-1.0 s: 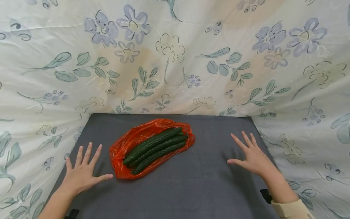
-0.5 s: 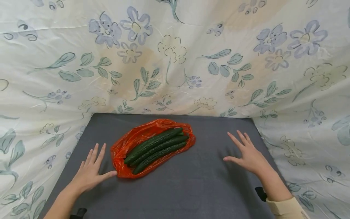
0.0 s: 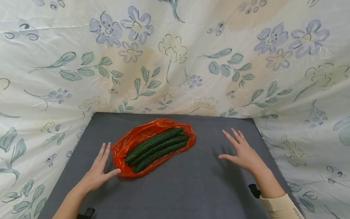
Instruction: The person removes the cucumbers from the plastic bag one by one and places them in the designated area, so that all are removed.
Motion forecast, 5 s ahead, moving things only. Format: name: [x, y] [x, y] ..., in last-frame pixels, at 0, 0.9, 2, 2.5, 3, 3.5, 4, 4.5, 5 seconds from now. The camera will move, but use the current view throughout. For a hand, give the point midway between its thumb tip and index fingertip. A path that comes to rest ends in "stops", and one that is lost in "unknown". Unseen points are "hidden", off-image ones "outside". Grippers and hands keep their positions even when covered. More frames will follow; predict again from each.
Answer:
left hand: [115, 156] [119, 157] [123, 160] stops
right hand: [223, 144] [218, 143] [209, 143] [202, 142] [196, 138] [190, 137] [185, 135] [178, 134] [170, 134]

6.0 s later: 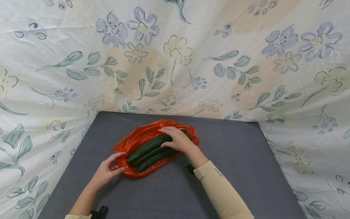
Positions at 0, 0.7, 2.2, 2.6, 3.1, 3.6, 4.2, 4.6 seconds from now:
slender dark green cucumber: [155, 142] [155, 142] [158, 141] [160, 138] [166, 136] [176, 132] [186, 131] [194, 130]
right hand: [160, 139] [157, 141] [158, 141] [160, 139] [168, 136] [177, 134] [188, 132] [195, 131]

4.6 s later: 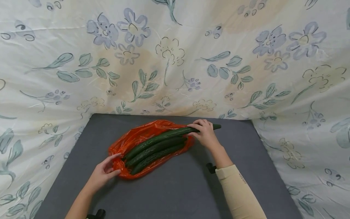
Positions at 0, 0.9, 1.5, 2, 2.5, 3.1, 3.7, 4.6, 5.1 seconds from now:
slender dark green cucumber: [188, 130] [205, 128] [217, 125] [224, 124] [227, 125] [225, 127] [223, 129] stops
right hand: [190, 131] [207, 129] [217, 126] [225, 125] [227, 126] [225, 128] [223, 130] [222, 125] [218, 123]

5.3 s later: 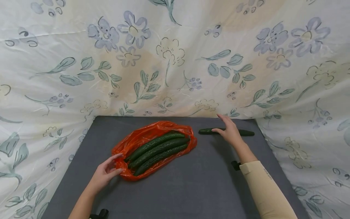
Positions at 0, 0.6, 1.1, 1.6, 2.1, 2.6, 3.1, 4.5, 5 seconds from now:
right hand: [216, 122] [209, 123] [199, 126] [185, 128] [174, 130] [167, 136] [162, 141] [160, 149] [160, 150]

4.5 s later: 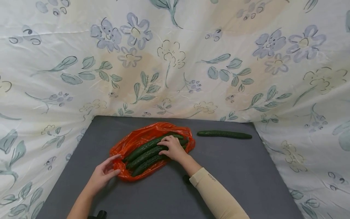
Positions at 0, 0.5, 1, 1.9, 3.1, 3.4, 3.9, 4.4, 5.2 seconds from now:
curved dark green cucumber: [157, 150] [157, 150] [157, 149] [166, 141] [188, 134] [194, 132] [204, 132] [217, 133] [227, 137]
right hand: [158, 150] [159, 150] [157, 150] [168, 142] [193, 135] [198, 134] [207, 134] [218, 134] [227, 138]

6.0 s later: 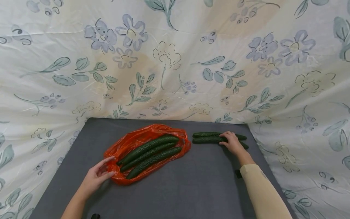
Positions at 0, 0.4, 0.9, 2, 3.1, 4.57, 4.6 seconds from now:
right hand: [221, 140] [220, 140] [214, 138] [192, 139] [166, 140] [153, 145] [153, 145]

